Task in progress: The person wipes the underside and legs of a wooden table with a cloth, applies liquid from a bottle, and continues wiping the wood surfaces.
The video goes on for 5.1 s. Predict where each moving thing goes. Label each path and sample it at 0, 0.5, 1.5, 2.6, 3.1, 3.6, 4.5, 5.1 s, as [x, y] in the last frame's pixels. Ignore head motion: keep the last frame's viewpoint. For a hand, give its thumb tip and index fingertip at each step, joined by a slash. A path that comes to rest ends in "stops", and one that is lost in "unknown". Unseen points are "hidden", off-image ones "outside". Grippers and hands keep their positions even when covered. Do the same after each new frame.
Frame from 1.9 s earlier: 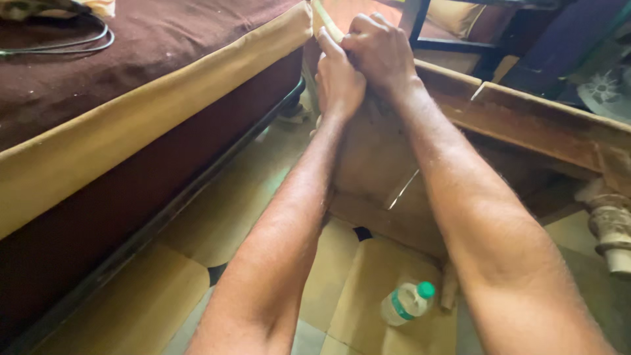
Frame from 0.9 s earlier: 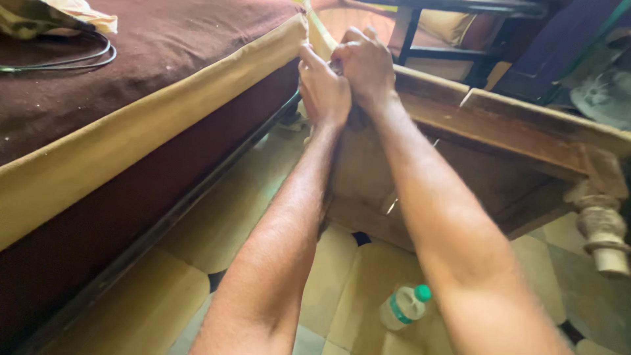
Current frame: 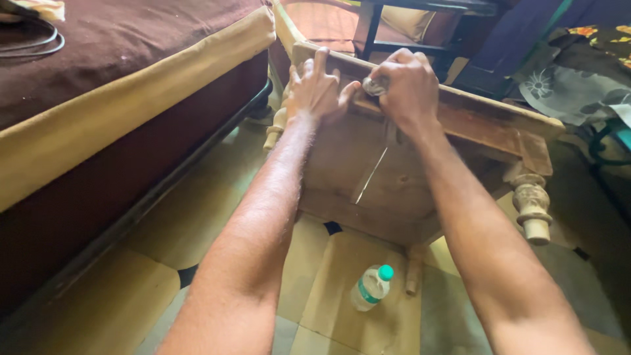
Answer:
small wooden table: [394, 153] [398, 154] [395, 147] [391, 151] [404, 153] [403, 154] [405, 156] [407, 163]
brown wiping cloth: [380, 94] [376, 65] [360, 91] [474, 126] [500, 131] [525, 148] [529, 138] [528, 138]
left hand: [358, 85]/[335, 79] [357, 88]/[342, 75] [337, 87]/[327, 77] [353, 92]/[354, 60] [355, 98]/[359, 65] [358, 101]/[356, 70] [339, 149]/[346, 87] [291, 133]/[317, 108]
right hand: [381, 85]/[374, 79] [370, 44]/[386, 30] [361, 60]/[360, 48] [477, 92]/[490, 83] [522, 102]/[526, 90] [538, 129]/[556, 120] [501, 143]/[556, 125] [501, 145]/[555, 126]

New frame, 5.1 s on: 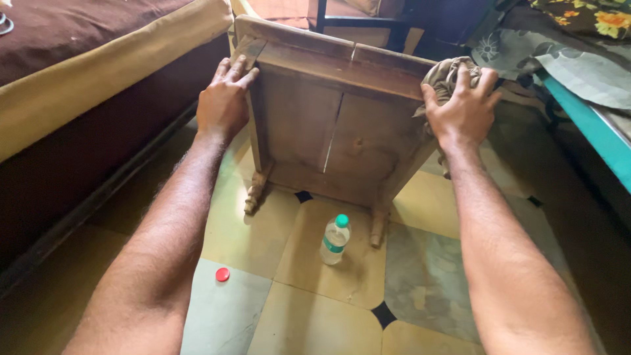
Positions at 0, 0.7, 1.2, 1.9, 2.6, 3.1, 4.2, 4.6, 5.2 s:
brown wiping cloth: [446, 81] [445, 81] [444, 81] [444, 83] [442, 84] [433, 77] [337, 54] [243, 39] [248, 39]
left hand: [234, 94]/[256, 70] [236, 95]/[258, 71] [238, 96]/[259, 72] [238, 101]/[259, 73] [236, 98]/[258, 72] [236, 92]/[250, 58] [239, 95]/[239, 50] [243, 94]/[224, 56] [240, 89]/[226, 60]
right hand: [424, 89]/[466, 67] [431, 91]/[464, 69] [431, 91]/[464, 69] [434, 93]/[461, 75] [434, 92]/[458, 78] [430, 82]/[447, 77] [338, 53]/[348, 49] [238, 32]/[246, 13] [249, 33]/[257, 23]

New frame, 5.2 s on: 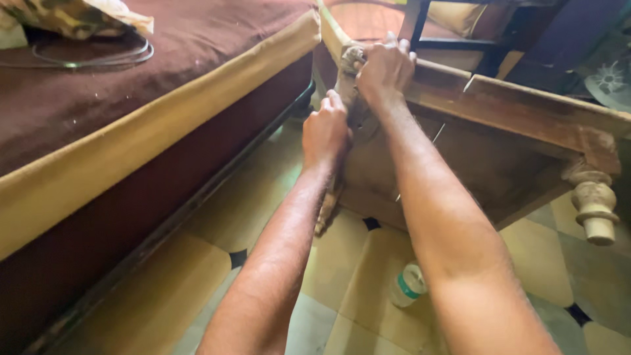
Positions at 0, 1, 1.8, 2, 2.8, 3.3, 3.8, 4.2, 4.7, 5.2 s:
brown wiping cloth: [349, 71] [345, 73] [560, 143] [566, 163] [550, 170] [529, 189] [449, 161] [530, 173] [465, 164] [370, 110]
left hand: [335, 120]/[327, 91] [340, 131]/[327, 96] [344, 127]/[352, 81] [427, 152]/[438, 96] [433, 165]/[446, 103] [430, 164]/[445, 102] [419, 162]/[443, 102] [410, 159]/[447, 101] [355, 126]/[363, 75] [335, 124]/[323, 73]
right hand: [351, 66]/[360, 55] [349, 68]/[360, 61] [553, 111]/[574, 101] [557, 147]/[591, 135] [542, 155]/[563, 144] [550, 155]/[545, 154] [466, 135]/[454, 127] [546, 150]/[541, 152] [492, 151]/[487, 130] [385, 113]/[381, 100]

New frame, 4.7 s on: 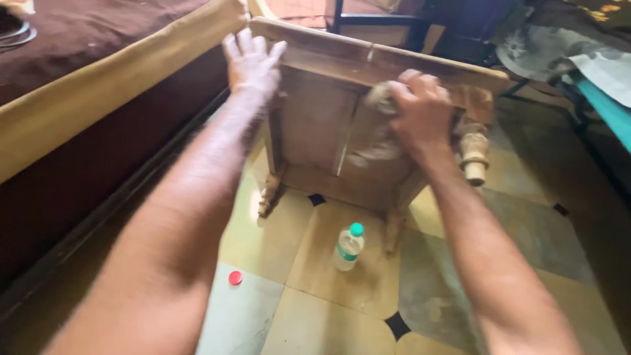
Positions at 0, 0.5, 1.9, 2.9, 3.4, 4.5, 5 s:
small wooden table: [360, 116] [358, 112] [358, 115] [358, 118] [357, 126] [415, 138] [423, 143]
brown wiping cloth: [378, 123] [286, 79] [432, 128] [467, 130] [472, 143] [458, 251] [478, 252]
left hand: [279, 98]/[279, 44] [256, 97]/[237, 45] [260, 99]/[232, 58] [269, 93]/[261, 102] [265, 109]/[258, 112] [582, 141]/[549, 129] [577, 165]/[525, 145]
right hand: [399, 109]/[391, 89] [302, 81]/[295, 68] [427, 111]/[443, 93] [447, 124]/[473, 104] [463, 144]/[489, 122] [444, 242]/[475, 252] [457, 248]/[475, 257]

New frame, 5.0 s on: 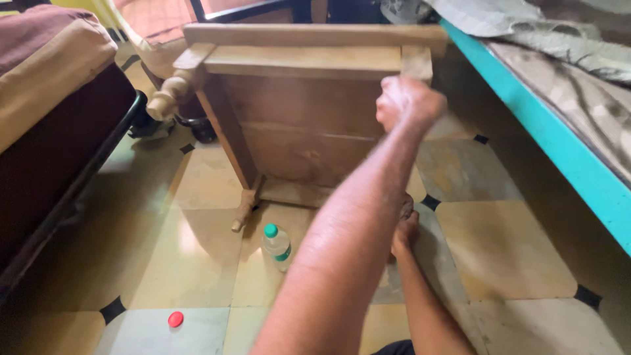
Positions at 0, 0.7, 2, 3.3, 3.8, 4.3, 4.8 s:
small wooden table: [311, 120] [299, 138] [226, 147] [226, 151] [224, 150] [227, 153] [229, 153]
brown wiping cloth: [405, 207] [445, 112] [330, 90] [329, 94] [336, 93] [336, 97] [337, 99]
left hand: [436, 102]/[390, 95] [383, 136]/[389, 96] [108, 136]/[76, 141] [103, 143]/[71, 147] [111, 143]/[74, 148] stops
right hand: [385, 211]/[405, 212] [421, 122]/[439, 98] [323, 108]/[359, 86] [323, 117]/[362, 85] [327, 118]/[368, 84] stops

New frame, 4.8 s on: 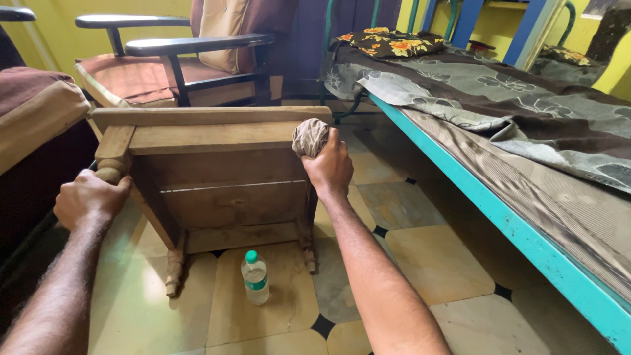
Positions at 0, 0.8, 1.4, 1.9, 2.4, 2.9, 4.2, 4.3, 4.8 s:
brown wiping cloth: [311, 138] [305, 139] [306, 135] [290, 203] [281, 257] [296, 303] stops
clear plastic bottle with green cap: [255, 278] [255, 278] [255, 278] [255, 278] [255, 278] [256, 287] [282, 107] [274, 108] [239, 101]
left hand: [132, 180]/[96, 185] [127, 180]/[94, 185] [128, 177]/[99, 183] [238, 228]/[219, 193] [271, 271]/[272, 248] [260, 270]/[251, 259] [120, 196]/[108, 146] stops
right hand: [304, 154]/[329, 132] [300, 154]/[323, 132] [300, 154]/[324, 126] [296, 205]/[283, 191] [288, 259]/[274, 248] [282, 286]/[276, 243] [291, 98]/[288, 104] [280, 94]/[281, 100] [249, 83]/[250, 88]

